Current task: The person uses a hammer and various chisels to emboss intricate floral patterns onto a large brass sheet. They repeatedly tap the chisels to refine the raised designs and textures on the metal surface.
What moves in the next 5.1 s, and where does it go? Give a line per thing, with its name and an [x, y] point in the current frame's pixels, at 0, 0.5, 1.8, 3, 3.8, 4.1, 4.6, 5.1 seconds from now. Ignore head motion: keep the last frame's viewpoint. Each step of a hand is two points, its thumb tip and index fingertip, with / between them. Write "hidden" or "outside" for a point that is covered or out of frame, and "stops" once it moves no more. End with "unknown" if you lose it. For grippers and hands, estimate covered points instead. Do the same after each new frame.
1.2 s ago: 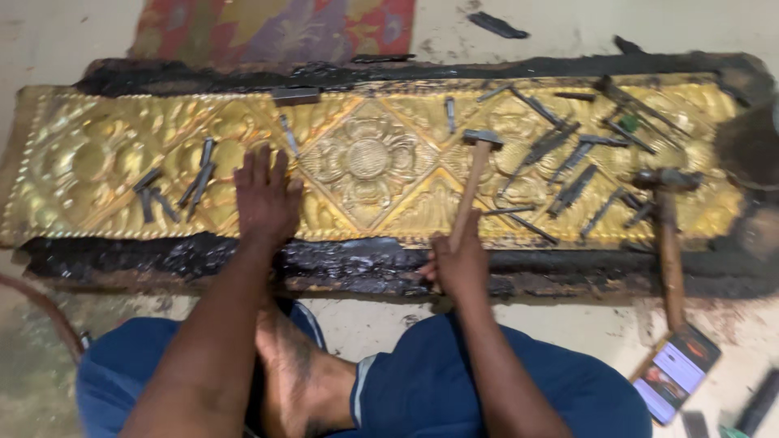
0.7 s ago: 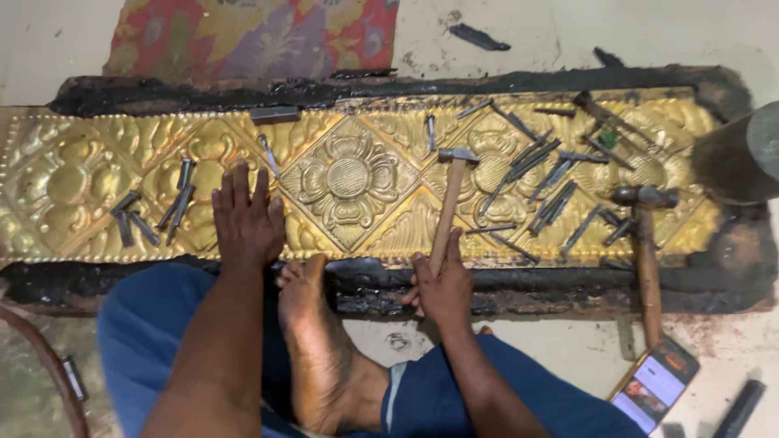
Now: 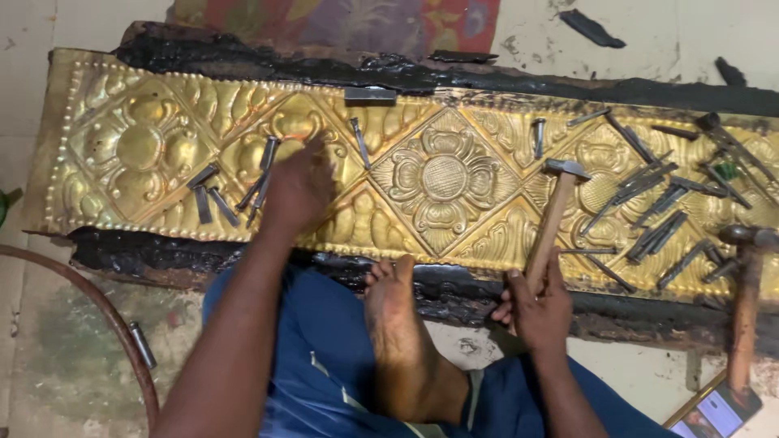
small hammer with light wooden handle: [549, 229] [546, 226] [682, 50] [696, 152] [521, 158] [505, 159] [570, 239] [550, 220]
short steel chisel: [202, 176] [207, 172] [457, 120] [463, 126] [464, 131] [454, 133] [452, 122] [487, 144]
left hand: [325, 173]/[313, 139] [206, 179]/[198, 167] [471, 130]/[463, 88] [475, 136]/[475, 96] [468, 136]/[476, 105] [462, 140]/[471, 119] [452, 131]/[457, 111] [480, 146]/[495, 136]
right hand: [512, 270]/[550, 242] [511, 274]/[545, 243] [567, 165]/[592, 100] [624, 204]/[615, 155] [558, 229]/[559, 181] [552, 241]/[561, 208] [554, 288]/[558, 287] [530, 274]/[533, 268]

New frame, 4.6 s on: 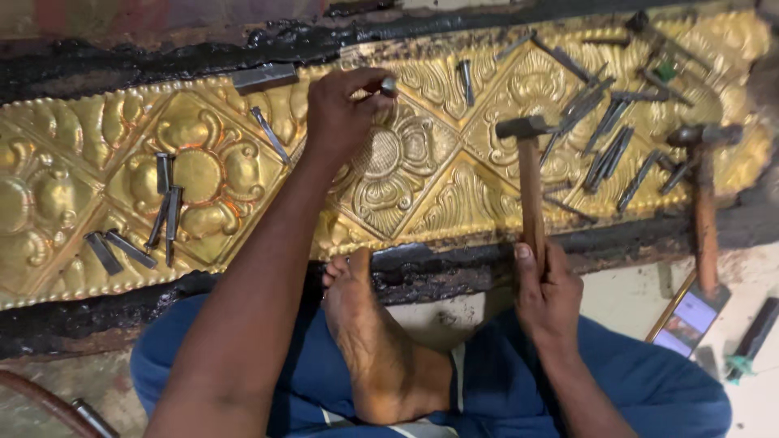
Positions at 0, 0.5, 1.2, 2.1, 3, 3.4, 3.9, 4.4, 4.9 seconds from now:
small hammer with light wooden handle: [531, 195] [508, 179] [485, 167] [529, 167] [554, 184] [633, 222] [465, 149] [550, 153] [521, 119]
short steel chisel: [383, 89] [425, 106] [421, 113] [423, 120] [378, 80] [430, 103] [422, 98] [421, 106] [406, 75]
left hand: [385, 98]/[386, 73] [420, 108]/[433, 94] [422, 111]/[429, 97] [418, 112]/[423, 105] [402, 80]/[409, 75] [419, 98]/[425, 86] [418, 99]/[422, 88] [419, 102]/[421, 92] [418, 85]/[418, 62]
right hand: [524, 250]/[527, 246] [498, 241]/[499, 232] [499, 231]/[500, 234] [493, 238]/[493, 241] [503, 246]/[516, 232] [552, 234]/[575, 211] [473, 215]/[501, 175] [505, 224]/[540, 190] [536, 199]/[550, 153]

